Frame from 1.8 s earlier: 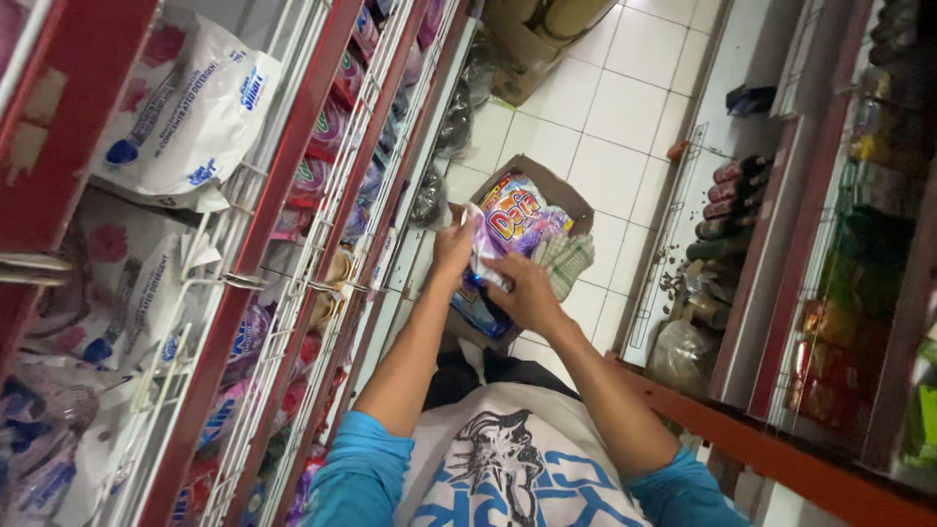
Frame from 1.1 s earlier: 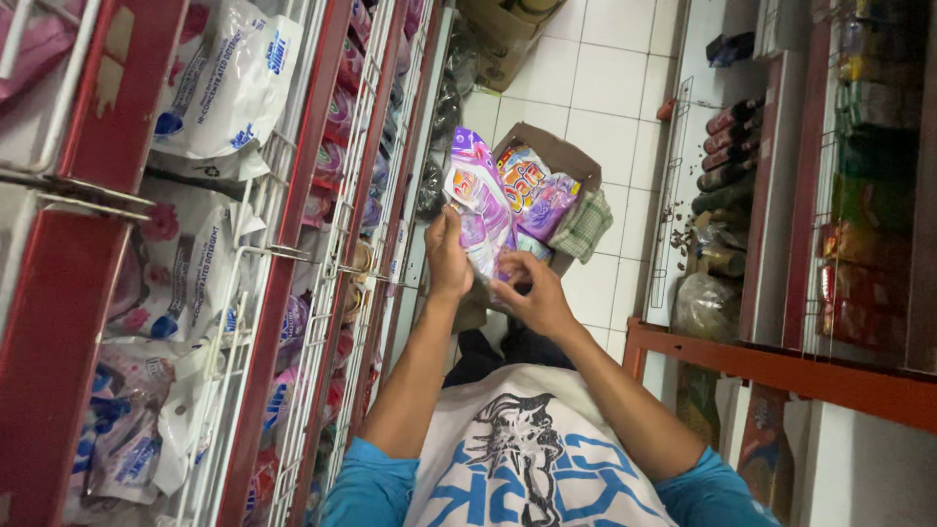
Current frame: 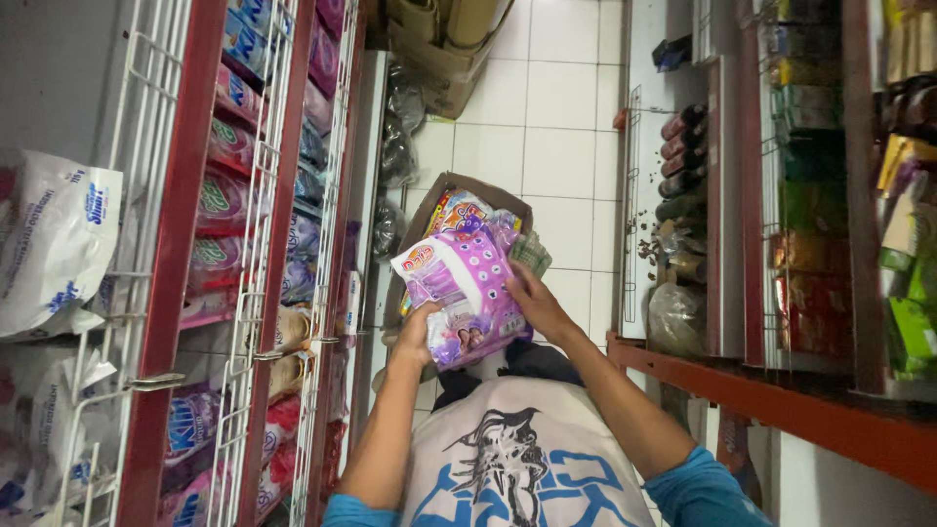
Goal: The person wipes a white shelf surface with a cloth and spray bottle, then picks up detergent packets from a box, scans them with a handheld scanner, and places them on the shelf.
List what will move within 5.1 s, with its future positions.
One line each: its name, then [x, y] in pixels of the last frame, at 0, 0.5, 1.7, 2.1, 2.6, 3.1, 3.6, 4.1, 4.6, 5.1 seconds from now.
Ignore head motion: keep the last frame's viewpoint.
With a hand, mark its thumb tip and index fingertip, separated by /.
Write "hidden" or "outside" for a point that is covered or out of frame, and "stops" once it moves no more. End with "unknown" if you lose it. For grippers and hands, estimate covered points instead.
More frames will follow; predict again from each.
purple Daia detergent packet: [463, 293] [448, 299] [435, 276] [438, 289] [429, 284] [442, 273] [448, 251] [443, 279] stops
green checked cloth: [530, 255] [518, 274] [358, 328] [462, 270] [483, 273] [488, 281] [462, 290] [463, 268] [448, 293] [506, 294]
left hand: [440, 306]/[449, 291] [425, 320]/[432, 293] [416, 322]/[411, 267] [401, 332]/[406, 275] [384, 324]/[404, 272] [387, 269]/[396, 260] [420, 282]/[395, 264] [398, 292]/[432, 273] [387, 290]/[414, 270] [386, 292]/[415, 273]
right hand: [509, 280]/[504, 266] [525, 277]/[531, 270] [450, 317]/[433, 283] [505, 279]/[502, 240] [508, 280]/[496, 252] [495, 279]/[492, 252] [488, 290]/[486, 248] [494, 269]/[488, 235] [479, 309]/[460, 284] [510, 293]/[515, 270]

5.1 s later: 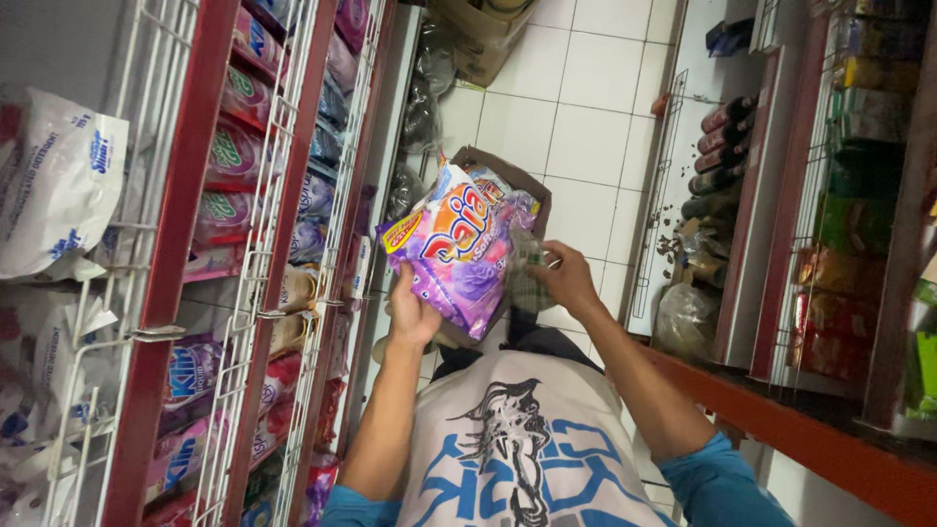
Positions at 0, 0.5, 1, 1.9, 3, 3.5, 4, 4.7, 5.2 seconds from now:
purple Daia detergent packet: [457, 249] [456, 257] [458, 264] [449, 275] outside outside hidden hidden hidden
green checked cloth: [527, 271] [529, 212] [529, 231] stops
left hand: [404, 259]/[434, 243] [402, 269]/[431, 255] [407, 274]/[436, 261] [395, 278]/[430, 264] outside outside outside unknown
right hand: [526, 271]/[533, 249] [552, 228]/[556, 220] [549, 240]/[559, 243] [520, 254]/[516, 236] [276, 447]/[254, 419] outside unknown

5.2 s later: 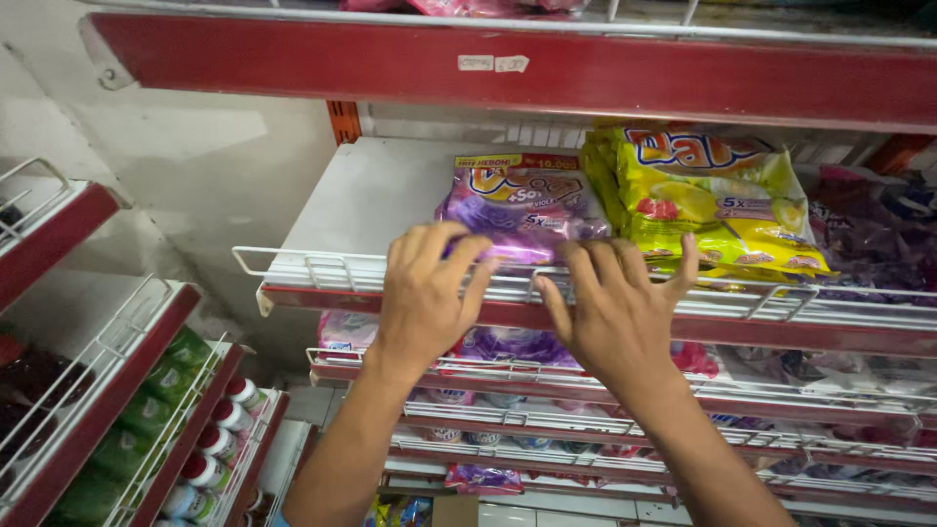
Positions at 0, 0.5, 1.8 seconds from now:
purple Daia detergent packet: [520, 208] [573, 209] hidden
left hand: [495, 263]/[485, 245] [608, 361]/[608, 356] outside
right hand: [539, 276]/[569, 246] [649, 354]/[666, 327] outside

